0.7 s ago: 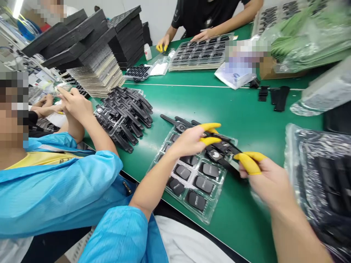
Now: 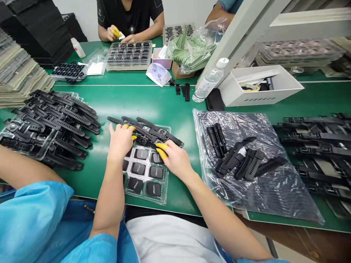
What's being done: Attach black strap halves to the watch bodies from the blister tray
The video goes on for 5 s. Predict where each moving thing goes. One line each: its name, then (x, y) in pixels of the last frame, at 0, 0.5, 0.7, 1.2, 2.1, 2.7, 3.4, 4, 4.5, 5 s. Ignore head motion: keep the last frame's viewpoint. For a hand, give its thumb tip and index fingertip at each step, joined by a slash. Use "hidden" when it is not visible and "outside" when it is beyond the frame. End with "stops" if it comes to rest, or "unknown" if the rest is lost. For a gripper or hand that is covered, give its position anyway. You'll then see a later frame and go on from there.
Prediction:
black smartwatch with straps: (146, 140) (143, 140) (138, 140) stops
black square watch body: hidden hidden hidden hidden (124, 126) (165, 140) (168, 143) (168, 144) (167, 146) (165, 143)
black strap half: hidden hidden hidden hidden (192, 134) (169, 155) (171, 150) (172, 154) stops
black strap half: hidden hidden hidden hidden (190, 149) (168, 164) hidden hidden hidden hidden
left hand: (130, 135)/(133, 131) (129, 134)/(127, 134) (127, 139)/(126, 138) (127, 139)/(125, 139) (129, 126)/(126, 124) (159, 144)/(167, 136) (161, 145)/(171, 137) (167, 149)/(172, 141) (163, 150)/(169, 144) (161, 147)/(168, 141)
right hand: (159, 150)/(156, 147) (163, 147)/(160, 144) (195, 130)/(195, 121) (214, 132)/(218, 127) (194, 132)/(182, 133) (164, 146)/(165, 148) (169, 142)/(171, 153) (165, 145)/(171, 147) (164, 144)/(169, 145) (169, 139)/(170, 141)

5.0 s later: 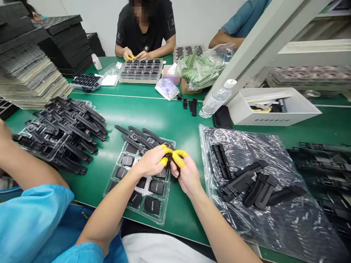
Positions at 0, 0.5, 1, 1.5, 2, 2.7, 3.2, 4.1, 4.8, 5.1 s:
black square watch body: (169, 156) (169, 154) (169, 154) (169, 153) (143, 135) (138, 133) (168, 155) (167, 150) (169, 153) (170, 153)
black strap half: (177, 167) (177, 167) (175, 168) (178, 165) (158, 148) (153, 153) (167, 173) (166, 168) (168, 170) (167, 167)
black strap half: hidden hidden hidden hidden (177, 171) (178, 164) (177, 167) (178, 158) (179, 162) (179, 162)
left hand: (165, 159)/(173, 154) (166, 160)/(172, 157) (165, 158)/(171, 157) (170, 158)/(173, 147) (152, 135)/(146, 134) (146, 129)/(141, 131) (163, 157)/(177, 151) (165, 151)/(175, 145) (165, 155)/(179, 147) (168, 157)/(180, 148)
right hand: (173, 153)/(174, 155) (176, 150)/(174, 152) (174, 152)/(174, 153) (177, 151)/(174, 151) (169, 158)/(168, 165) (173, 157)/(172, 160) (170, 158)/(171, 161) (176, 153)/(178, 158) stops

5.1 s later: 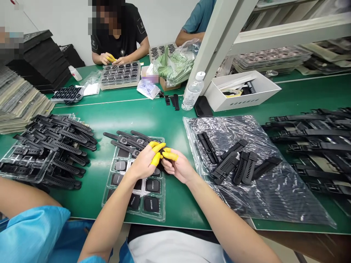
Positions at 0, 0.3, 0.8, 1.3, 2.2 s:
black square watch body: (161, 151) (160, 153) (159, 148) (146, 143) (148, 152)
black strap half: (160, 165) (160, 168) (158, 167) (129, 134) (135, 145)
black strap half: (168, 159) (168, 161) (166, 158) (166, 148) (167, 162)
left hand: (157, 155)/(166, 144) (157, 156)/(165, 148) (155, 154)/(161, 140) (136, 144)/(140, 137) (112, 151)/(113, 150)
right hand: (162, 153)/(165, 156) (159, 154)/(164, 158) (158, 152)/(161, 154) (161, 148)/(160, 149) (194, 135)/(197, 133)

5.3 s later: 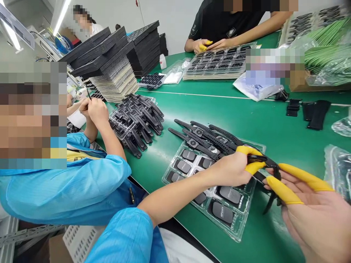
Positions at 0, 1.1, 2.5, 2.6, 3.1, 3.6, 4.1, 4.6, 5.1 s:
black square watch body: hidden (261, 173) (261, 170) (260, 171) (261, 174) (264, 164) (219, 131) (230, 137) (260, 168)
black strap half: (274, 175) (275, 192) (281, 191) (280, 191) (280, 192) (286, 186) (240, 153) (244, 166) (255, 193)
black strap half: (270, 202) (277, 213) hidden hidden hidden (288, 201) (276, 192) (298, 186) (289, 190)
right hand: (270, 182)/(279, 165) (269, 176)/(267, 191) (280, 171)/(276, 185) (279, 171)/(273, 184) (279, 172)/(271, 182) (291, 173)/(275, 179) (265, 172)/(253, 182) (281, 169)/(279, 175) (276, 173)/(275, 181)

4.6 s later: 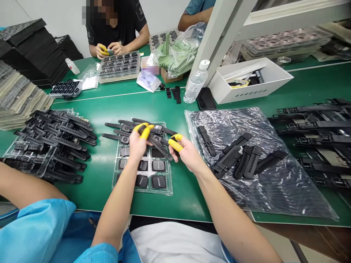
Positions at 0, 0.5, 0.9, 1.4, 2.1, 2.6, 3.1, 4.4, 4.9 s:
black square watch body: (143, 129) (164, 142) (164, 141) (164, 141) (165, 141) (154, 143) (157, 151) hidden hidden
black strap half: (158, 145) (168, 160) (168, 159) (168, 159) (168, 161) (140, 139) (147, 146) hidden hidden
black strap half: (175, 146) (174, 151) (174, 149) (173, 149) (173, 148) (170, 149) (173, 156) hidden hidden
black square watch body: hidden hidden hidden hidden hidden hidden (141, 150) (158, 141) (159, 141)
left hand: (148, 128)/(145, 125) (159, 146)/(171, 137) (160, 145)/(169, 136) (160, 144)/(169, 135) (165, 145)/(171, 137) (133, 140)/(140, 139) (144, 143)/(144, 141) (155, 145)/(164, 134) (156, 144)/(166, 136)
right hand: (166, 141)/(170, 143) (165, 144)/(169, 148) (166, 142)/(170, 146) (167, 141)/(171, 145) (167, 141)/(171, 146) (168, 148)/(169, 153) (181, 142)/(183, 142) (160, 148)/(162, 150) (164, 147)/(166, 149)

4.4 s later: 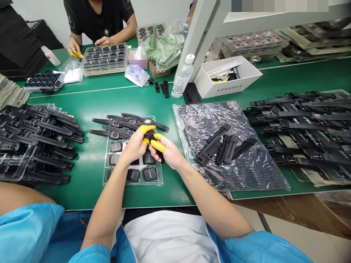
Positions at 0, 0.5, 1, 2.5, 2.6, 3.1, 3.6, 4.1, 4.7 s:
black square watch body: (149, 134) (150, 135) (153, 135) (112, 126) (109, 125) (152, 139) (153, 136) (153, 138) (152, 141)
black strap half: (157, 148) (159, 145) (161, 143) (135, 137) (132, 135) (156, 155) stops
black strap half: (161, 157) (165, 153) hidden (159, 149) (160, 144) (160, 149) (161, 143) (161, 145) (160, 147)
left hand: (145, 139)/(154, 128) (147, 138)/(156, 130) (149, 138)/(156, 129) (114, 119)/(111, 124) (116, 118)/(114, 122) (147, 141)/(159, 132) (151, 140)/(159, 130) (150, 142)/(158, 134) (148, 146)/(157, 138)
right hand: (151, 141)/(152, 143) (154, 140)/(156, 142) (156, 137)/(161, 141) (149, 144)/(153, 147) (152, 142)/(155, 142) (151, 142)/(154, 144) (155, 137)/(159, 140) (154, 139)/(159, 142) (151, 142)/(157, 144)

